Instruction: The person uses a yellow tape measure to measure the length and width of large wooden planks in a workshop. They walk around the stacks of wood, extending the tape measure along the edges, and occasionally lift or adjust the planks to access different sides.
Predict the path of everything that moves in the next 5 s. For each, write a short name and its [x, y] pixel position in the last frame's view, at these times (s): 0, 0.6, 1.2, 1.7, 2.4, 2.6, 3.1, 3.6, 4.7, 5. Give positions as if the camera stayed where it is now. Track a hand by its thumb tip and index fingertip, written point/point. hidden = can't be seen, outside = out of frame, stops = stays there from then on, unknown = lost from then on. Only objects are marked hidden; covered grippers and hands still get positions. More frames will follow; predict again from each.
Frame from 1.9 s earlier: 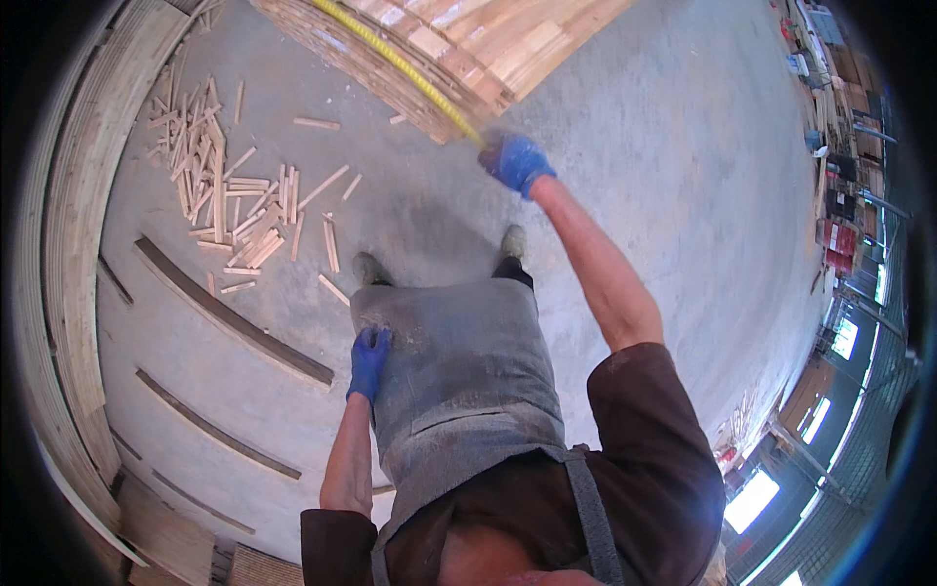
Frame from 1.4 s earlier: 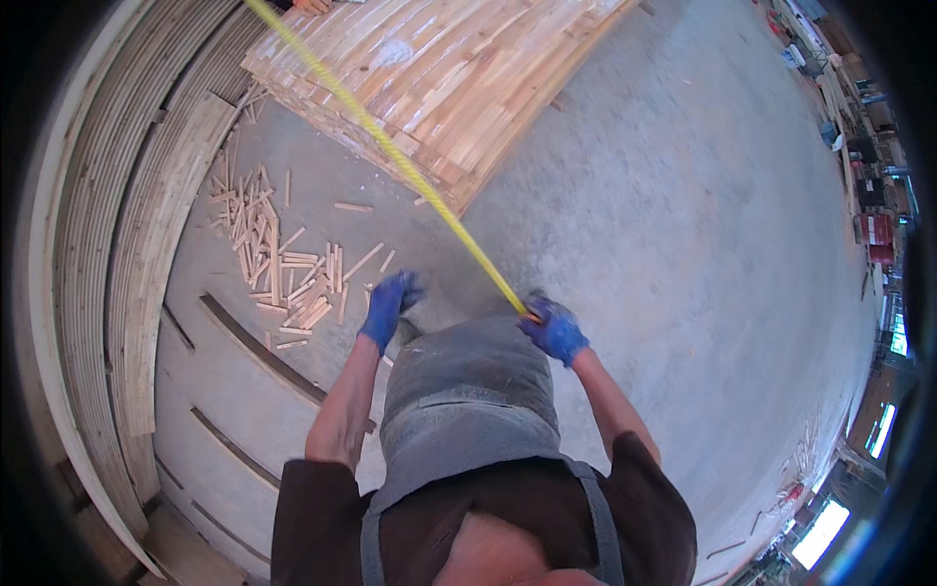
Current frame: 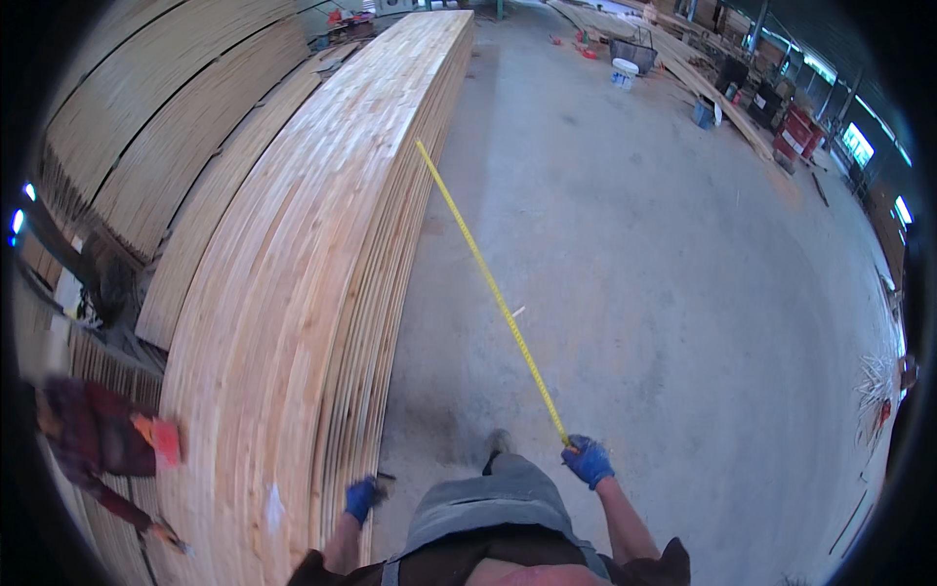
yellow tape measure: [574, 447] [579, 185] [553, 77] [541, 47] [523, 16] [513, 8] [487, 3] [492, 2] outside outside
left hand: [388, 490]/[384, 488] [443, 171]/[443, 176] [467, 130]/[465, 133] [475, 66]/[471, 67] [484, 20]/[485, 23] [487, 29]/[488, 32] [483, 14]/[485, 16] [501, 4]/[496, 9] [486, 10]/[482, 11] [482, 9]/[480, 11]
right hand: [568, 451]/[571, 445] [575, 181]/[577, 184] [551, 76]/[553, 80] [537, 46]/[539, 49] [521, 15]/[522, 16] [510, 8]/[510, 9] [487, 3]/[485, 3] [492, 2]/[490, 3] outside/[444, 0] outside/[441, 1]

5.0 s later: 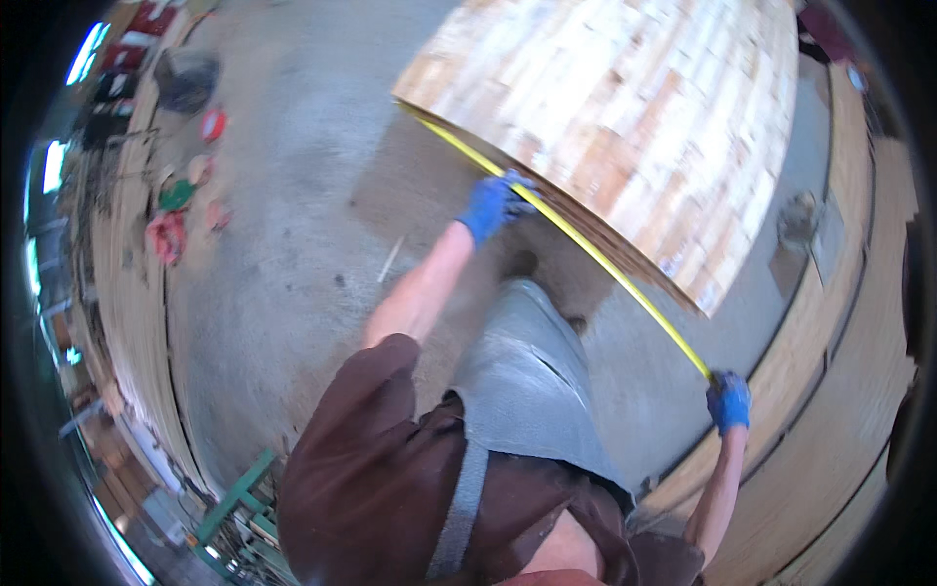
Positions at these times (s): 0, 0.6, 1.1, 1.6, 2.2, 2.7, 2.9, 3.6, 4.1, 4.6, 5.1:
yellow tape measure: [716, 381] [704, 333] [699, 312] [699, 312] [698, 309] [693, 311] [674, 339] [649, 366] [632, 374] [582, 437] [574, 495]
left hand: [518, 179]/[528, 182] [489, 282]/[496, 294] [494, 371]/[498, 376] [504, 359]/[504, 365] [500, 359]/[499, 364] [503, 357]/[503, 360] [505, 355]/[507, 357] [622, 206]/[633, 215] [575, 188]/[578, 203] [730, 373]/[722, 371] outside
right hand: [711, 384]/[711, 373] [707, 338]/[700, 332] [704, 317]/[697, 311] [704, 317]/[695, 310] [704, 318]/[694, 309] [698, 320]/[691, 312] [675, 344]/[670, 343] [648, 368]/[651, 351] [640, 364]/[628, 361] [592, 433]/[591, 428] [602, 508]/[598, 502]

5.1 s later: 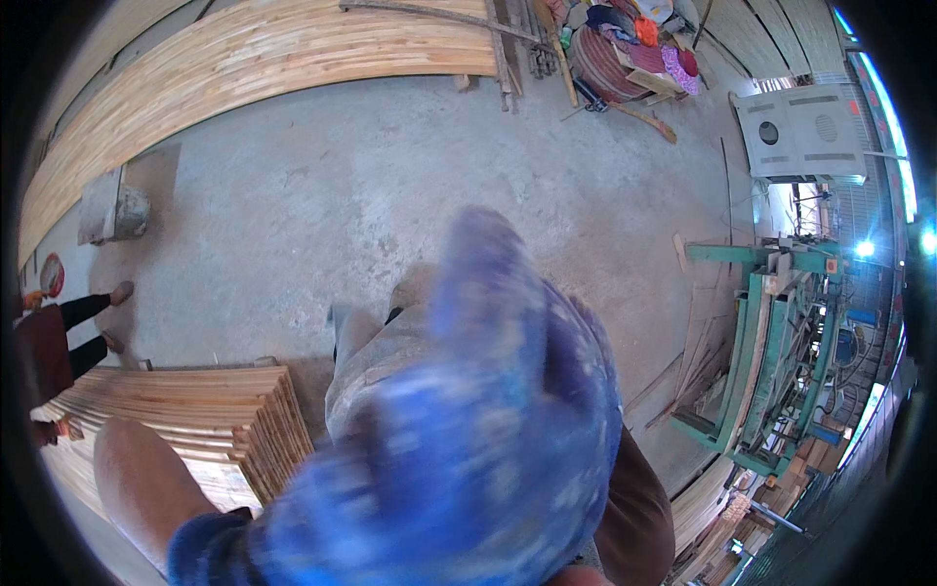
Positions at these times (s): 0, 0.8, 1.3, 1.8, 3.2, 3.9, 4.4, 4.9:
yellow tape measure: [494, 325] [595, 201] [581, 58] [536, 53] [563, 75] [549, 110] [360, 84] [314, 334]
left hand: [554, 490]/[597, 403] [486, 67]/[465, 68] [517, 51]/[498, 52] [509, 50]/[497, 48] [517, 44]/[510, 50] [547, 238]/[544, 236] [554, 368]/[548, 356] [484, 442]/[482, 433]
right hand: [479, 325]/[476, 327] [589, 195]/[587, 199] [567, 51]/[572, 55] [531, 52]/[532, 51] [556, 70]/[555, 73] [552, 119]/[549, 126] [335, 92]/[342, 96] [301, 365]/[306, 359]

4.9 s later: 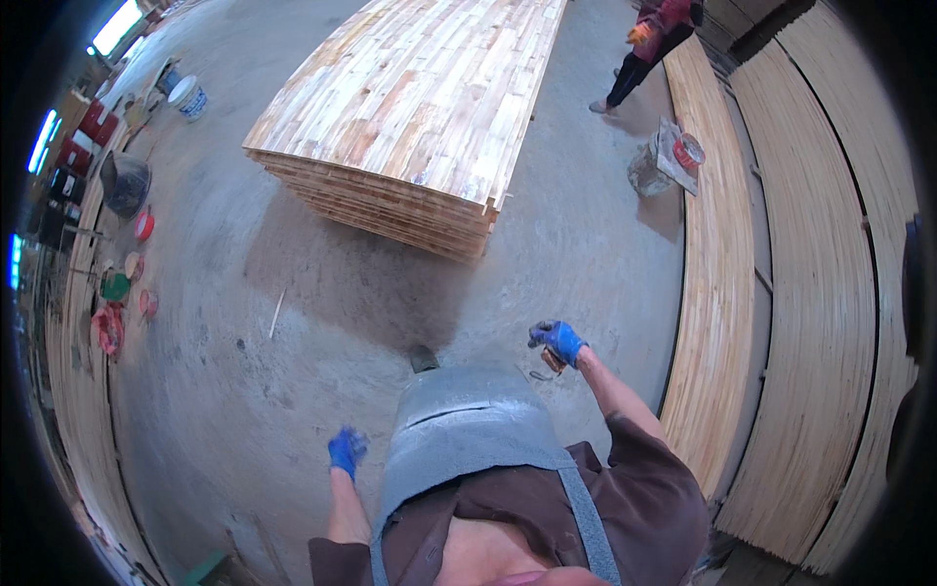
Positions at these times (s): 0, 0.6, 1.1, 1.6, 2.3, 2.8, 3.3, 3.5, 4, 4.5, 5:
yellow tape measure: [552, 356] [491, 239] [483, 242] [502, 265] [493, 251] [501, 246] stops
large laminated wooden panel: [425, 81] [425, 81] [425, 81] [441, 71] [446, 65] [441, 64] [440, 73] [444, 72] [436, 89] [438, 88] [438, 79]
left hand: [345, 425]/[354, 427] [271, 254]/[278, 261] [251, 180]/[248, 191] [258, 151]/[250, 163] [254, 149]/[257, 165] [259, 138]/[258, 155] [262, 137]/[262, 156] [262, 137]/[263, 155] [257, 137]/[255, 155] stops
right hand: [533, 331]/[531, 334] [497, 210]/[493, 219] [496, 217]/[492, 225] [516, 244]/[504, 255] [506, 225]/[495, 237] [509, 212]/[507, 237] [519, 215]/[519, 239] [515, 212]/[517, 236] [516, 216]/[505, 237] [517, 216]/[515, 238] [516, 216]/[514, 241]

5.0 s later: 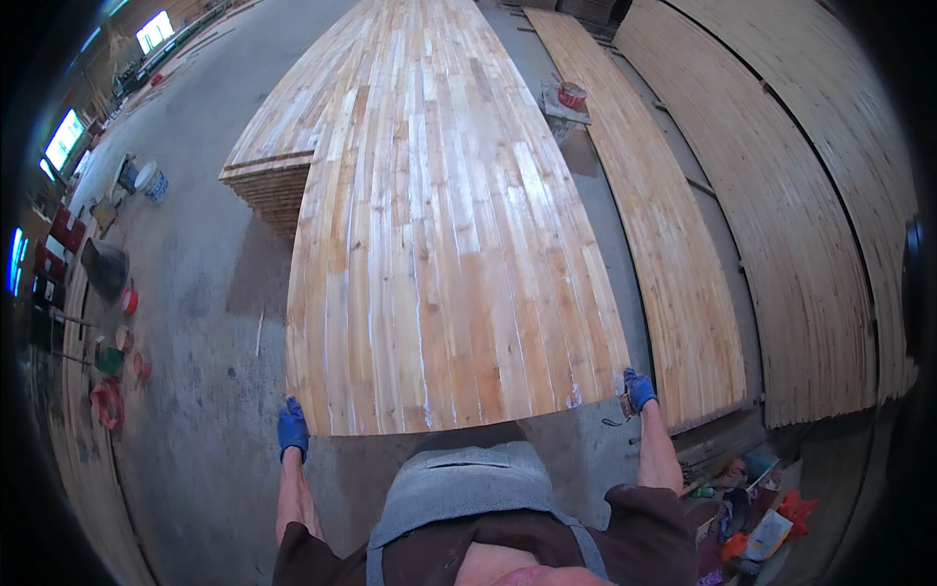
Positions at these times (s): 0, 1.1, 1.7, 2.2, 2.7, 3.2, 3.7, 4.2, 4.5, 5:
yellow tape measure: [628, 401] [618, 401] [623, 426] [618, 414] [615, 431] [611, 432] [600, 434] [613, 438] [613, 434] [620, 425]
large laminated wooden panel: [439, 205] [432, 188] [458, 194] [444, 195] [448, 194] [469, 232] [456, 216] [467, 221] [474, 235] [458, 246]
left hand: [292, 398]/[297, 411] [278, 393]/[292, 402] [276, 392]/[286, 408] [267, 383]/[278, 396] [259, 382]/[273, 397] [256, 370]/[260, 371] [251, 367]/[258, 377] [245, 375]/[258, 387] [231, 368]/[231, 370] [241, 370]/[246, 377]
right hand: [627, 367]/[627, 383] [617, 369]/[611, 391] [626, 390]/[619, 400] [619, 374]/[614, 386] [616, 395]/[610, 405] [615, 394]/[611, 403] [608, 394]/[602, 402] [620, 403]/[616, 414] [618, 399]/[611, 412] [630, 387]/[625, 404]

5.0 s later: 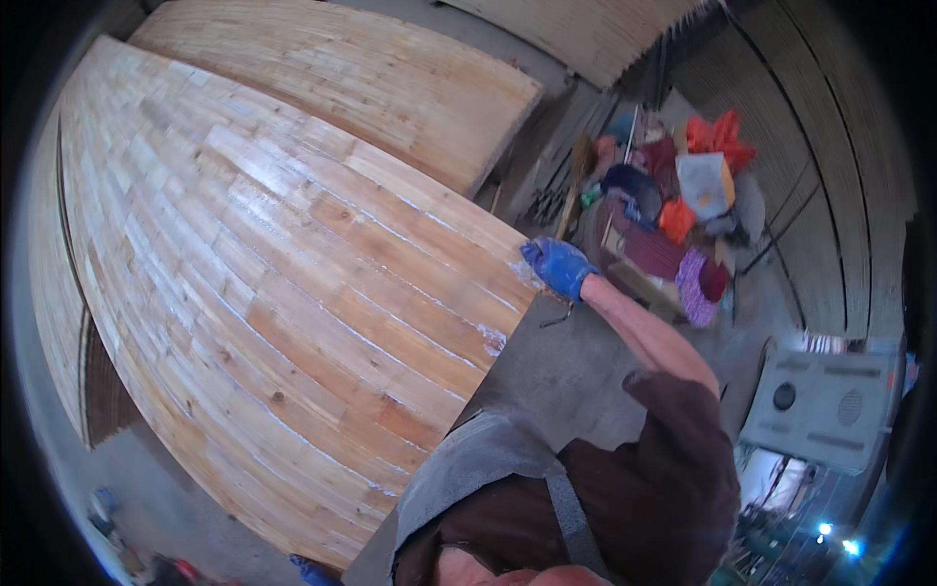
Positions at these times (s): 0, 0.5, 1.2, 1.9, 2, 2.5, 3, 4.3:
yellow tape measure: [553, 287] [548, 292] [567, 273] [563, 262] [566, 261] [576, 257] [622, 286] hidden
large laminated wooden panel: [256, 278] [241, 267] [220, 280] [210, 296] [213, 301] [221, 304] [138, 94] [138, 94]
left hand: [285, 547]/[292, 540] [286, 556]/[295, 543] [300, 549]/[324, 557] [309, 557]/[330, 556] [311, 557]/[329, 553] [315, 528]/[335, 524] [332, 504]/[337, 508] outside
right hand: [529, 245]/[540, 259] [525, 249]/[534, 256] [536, 237]/[543, 251] [534, 230]/[541, 244] [536, 230]/[542, 243] [544, 215]/[548, 235] [588, 262]/[591, 287] [287, 541]/[293, 537]

